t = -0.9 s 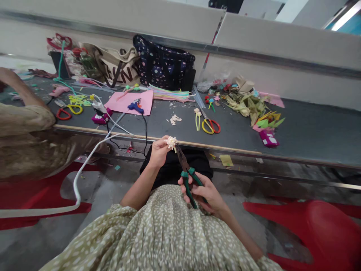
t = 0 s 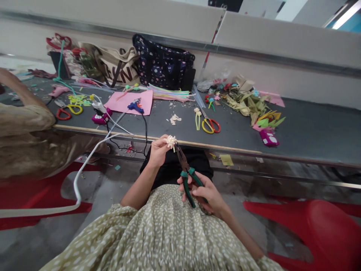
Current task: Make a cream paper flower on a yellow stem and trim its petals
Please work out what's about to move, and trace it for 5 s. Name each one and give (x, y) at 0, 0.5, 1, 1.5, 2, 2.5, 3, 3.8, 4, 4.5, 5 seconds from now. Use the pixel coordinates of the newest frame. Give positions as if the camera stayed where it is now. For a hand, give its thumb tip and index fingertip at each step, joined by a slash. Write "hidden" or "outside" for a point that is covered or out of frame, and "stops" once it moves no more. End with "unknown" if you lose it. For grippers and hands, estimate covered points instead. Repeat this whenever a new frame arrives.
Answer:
cream paper flower on yellow stem: (172, 143) (171, 141) (173, 142) (164, 131) (163, 122) (165, 113) (141, 104) (146, 117) (149, 119) (137, 113) (142, 112)
green-handled pliers: (187, 173) (188, 173) (189, 168) (182, 140) (198, 131) (190, 125) (177, 111) stops
blue hot glue gun: (135, 107) (135, 107) (135, 107) (135, 107) (135, 107) (135, 107) (135, 107) (145, 90) (145, 90) (157, 92) (165, 112)
left hand: (173, 145)/(170, 145) (172, 143)/(170, 142) (174, 140)/(172, 140) (164, 126)/(163, 126) (163, 114)/(163, 116) (166, 107)/(165, 108) (141, 98)/(140, 100) (147, 117)/(146, 119) (148, 119)/(148, 120) (134, 106)/(135, 108) (142, 106)/(143, 110)
right hand: (192, 193)/(190, 184) (191, 191)/(192, 184) (194, 189)/(193, 179) (190, 154)/(187, 145) (201, 140)/(200, 139) (190, 134)/(193, 133) (150, 109)/(151, 109) (141, 93)/(142, 90) (141, 90)/(143, 91) (150, 97)/(150, 96) (157, 115)/(158, 114)

